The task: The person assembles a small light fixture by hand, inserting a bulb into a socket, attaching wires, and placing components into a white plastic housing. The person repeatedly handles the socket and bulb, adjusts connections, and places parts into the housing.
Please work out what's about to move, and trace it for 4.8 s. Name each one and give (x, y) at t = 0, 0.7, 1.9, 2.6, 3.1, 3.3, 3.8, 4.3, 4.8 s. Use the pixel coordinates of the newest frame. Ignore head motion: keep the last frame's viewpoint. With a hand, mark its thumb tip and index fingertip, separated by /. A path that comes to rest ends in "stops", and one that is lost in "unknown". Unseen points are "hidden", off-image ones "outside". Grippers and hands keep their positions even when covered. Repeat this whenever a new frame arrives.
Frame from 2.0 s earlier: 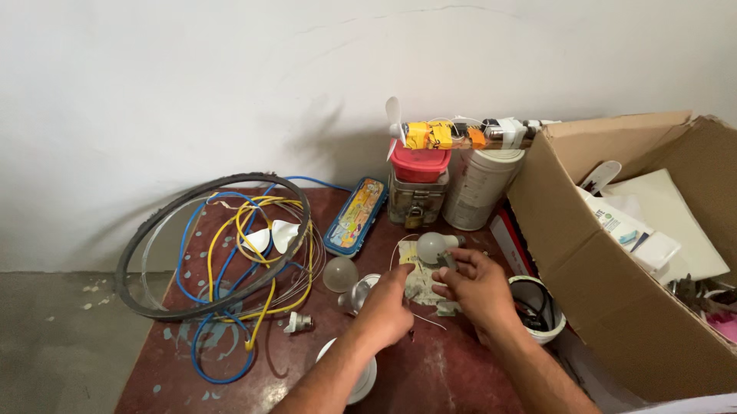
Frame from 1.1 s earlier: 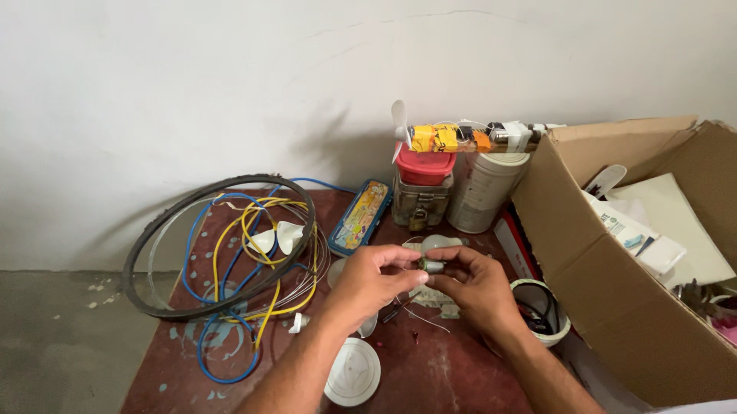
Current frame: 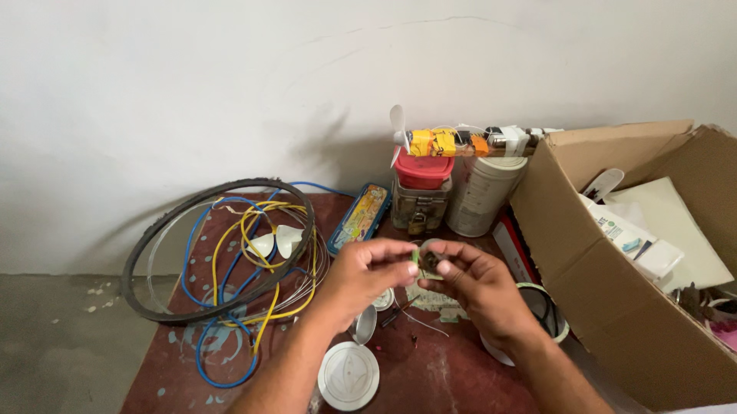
small cylindrical metal socket: (431, 262) (445, 254) (435, 265) (437, 259) (434, 253) (438, 251) (436, 257) (434, 262) (427, 268)
left hand: (411, 271)/(416, 250) (393, 287)/(390, 265) (429, 272)/(423, 265) (436, 264)/(431, 258) (421, 258)/(418, 252) (419, 261)/(417, 240) (426, 257)/(429, 249) (425, 263)/(429, 258) (418, 267)/(421, 261)
right hand: (442, 266)/(430, 252) (459, 256)/(447, 240) (447, 264)/(432, 254) (450, 258)/(437, 253) (438, 261)/(443, 229) (439, 266)/(449, 229) (434, 270)/(444, 233) (430, 275)/(428, 249) (432, 281)/(424, 250)

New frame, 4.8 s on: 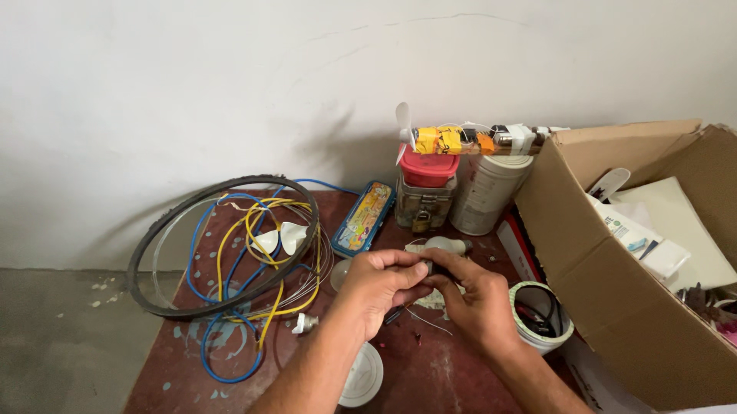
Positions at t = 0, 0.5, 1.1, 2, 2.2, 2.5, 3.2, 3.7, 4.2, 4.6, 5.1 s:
small cylindrical metal socket: (431, 268) (435, 261) (438, 263) (432, 263) (435, 259) (435, 258) (433, 255) (433, 253) (437, 255) (441, 252) (449, 255)
shallow silver metal cup: hidden hidden (371, 323) (407, 243) (370, 214) (410, 236) (386, 221) (385, 219) (390, 248) hidden hidden
left hand: (422, 267)/(425, 261) (418, 264)/(422, 262) (353, 331)/(377, 304) (420, 247)/(405, 224) (378, 220)/(364, 202) (422, 242)/(401, 216) (401, 227)/(388, 211) (401, 220)/(392, 207) (406, 261)/(374, 220) (354, 315)/(365, 283) (352, 310)/(356, 288)
right hand: (436, 281)/(428, 250) (435, 271)/(436, 250) (432, 275)/(436, 254) (428, 273)/(426, 256) (434, 268)/(430, 253) (430, 266)/(426, 252) (432, 264)/(427, 250) (435, 262)/(429, 247) (440, 263)/(427, 247) (444, 260)/(430, 241) (464, 247)/(434, 245)

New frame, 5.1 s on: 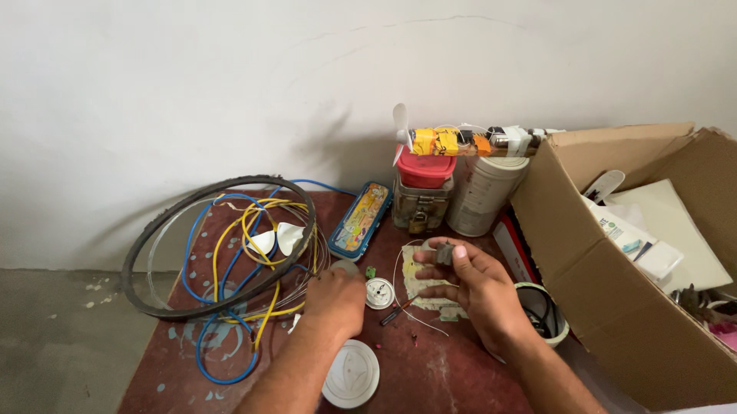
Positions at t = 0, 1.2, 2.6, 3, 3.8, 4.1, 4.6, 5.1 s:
small cylindrical metal socket: (444, 254) (439, 270) (436, 270) (434, 269) (429, 258) stops
left hand: (347, 309)/(352, 288) (417, 261)/(421, 255) (420, 262)/(415, 264) (425, 270)/(422, 265) (418, 259)/(411, 253) (419, 261)/(414, 252) (417, 260)/(411, 253) (414, 260)/(407, 252)
right hand: (459, 246)/(430, 245) (452, 259)/(424, 270) (452, 256)/(430, 269) (448, 253)/(424, 263) (441, 255)/(432, 252) (442, 255)/(429, 254) (439, 255)/(426, 253) (430, 267)/(428, 247)

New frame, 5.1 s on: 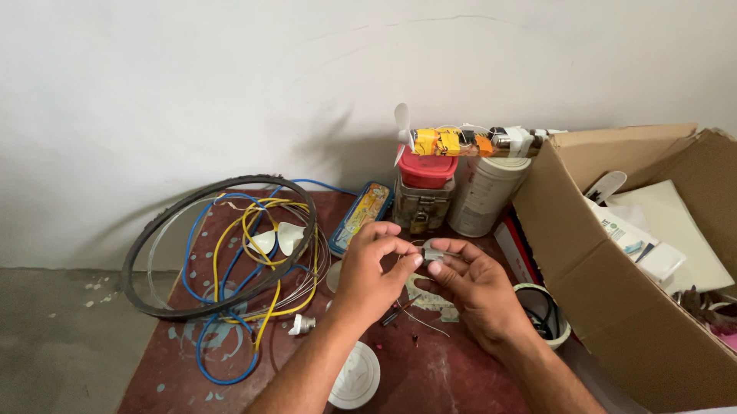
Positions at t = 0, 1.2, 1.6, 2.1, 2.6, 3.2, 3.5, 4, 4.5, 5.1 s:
left hand: (418, 259)/(411, 251) (423, 270)/(427, 240) (426, 273)/(423, 244) (424, 276)/(426, 249) (417, 274)/(426, 250) (422, 274)/(420, 247) (422, 276)/(421, 250) (419, 275)/(424, 249) (425, 264)/(420, 252) (406, 252)/(403, 233)
right hand: (434, 267)/(432, 246) (433, 264)/(426, 251) (442, 265)/(441, 260) (441, 266)/(444, 264) (439, 266)/(441, 275) (438, 273)/(439, 264) (438, 270)/(442, 263) (437, 264)/(434, 273) (435, 273)/(437, 267) (444, 254)/(435, 248)

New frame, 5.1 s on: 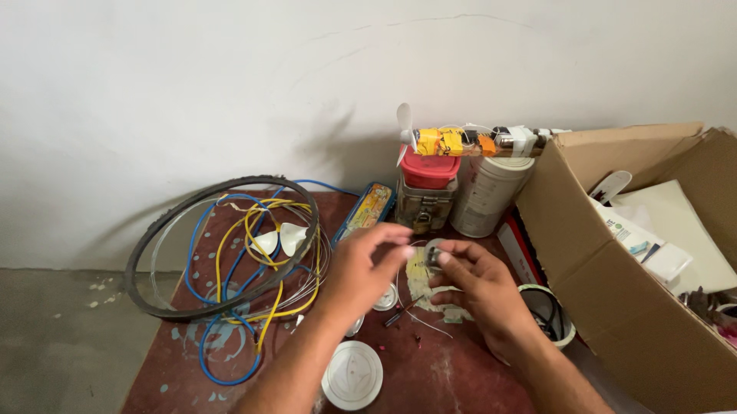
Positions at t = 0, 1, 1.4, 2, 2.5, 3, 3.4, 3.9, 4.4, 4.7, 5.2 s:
small green plastic cap: hidden (398, 243) (424, 255) (423, 259) (424, 258) (422, 257) (415, 254) (415, 251) (409, 245) (411, 245) (424, 247)
left hand: (408, 253)/(404, 234) (398, 251)/(392, 237) (425, 267)/(417, 241) (421, 271)/(417, 246) (422, 269)/(416, 245) (420, 270)/(419, 249) (405, 260)/(413, 246) (403, 260)/(412, 245) (397, 253)/(413, 239) (399, 252)/(414, 239) (412, 254)/(421, 243)
right hand: (446, 256)/(437, 250) (457, 247)/(431, 247) (453, 248)/(429, 246) (446, 251)/(425, 247) (445, 253)/(423, 250) (448, 251)/(426, 251) (452, 249)/(426, 251) (455, 248)/(429, 248) (458, 241)/(428, 242) (461, 242)/(430, 239) (465, 244)/(434, 243)

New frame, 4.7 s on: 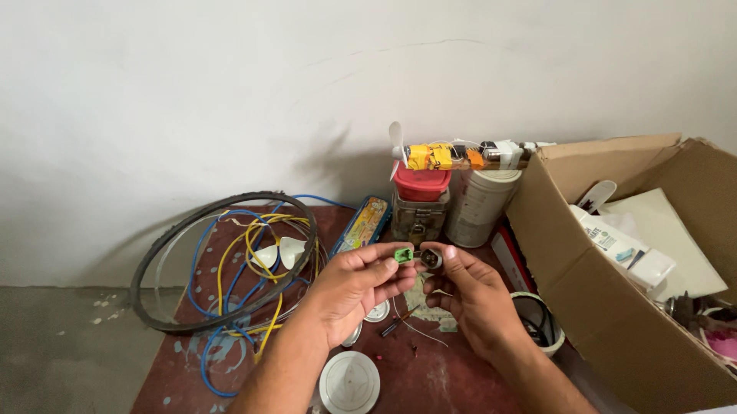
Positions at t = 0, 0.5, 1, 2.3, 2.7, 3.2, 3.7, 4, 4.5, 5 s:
small green plastic cap: (404, 255) (417, 256) (419, 262) (414, 267) (416, 264) stops
left hand: (393, 262)/(408, 249) (405, 263)/(414, 253) (416, 275)/(418, 253) (406, 259)/(415, 266) (409, 263)/(417, 259) (416, 271)/(418, 251) (416, 276)/(416, 258) (417, 275)/(415, 256) (419, 272)/(416, 259) (421, 279)/(417, 256)
right hand: (453, 252)/(423, 249) (457, 253)/(428, 253) (449, 257)/(427, 254) (441, 265)/(432, 251) (440, 266)/(429, 250) (439, 269)/(430, 252) (437, 271)/(429, 254) (437, 271)/(431, 253) (433, 271)/(427, 255) (440, 261)/(420, 259)

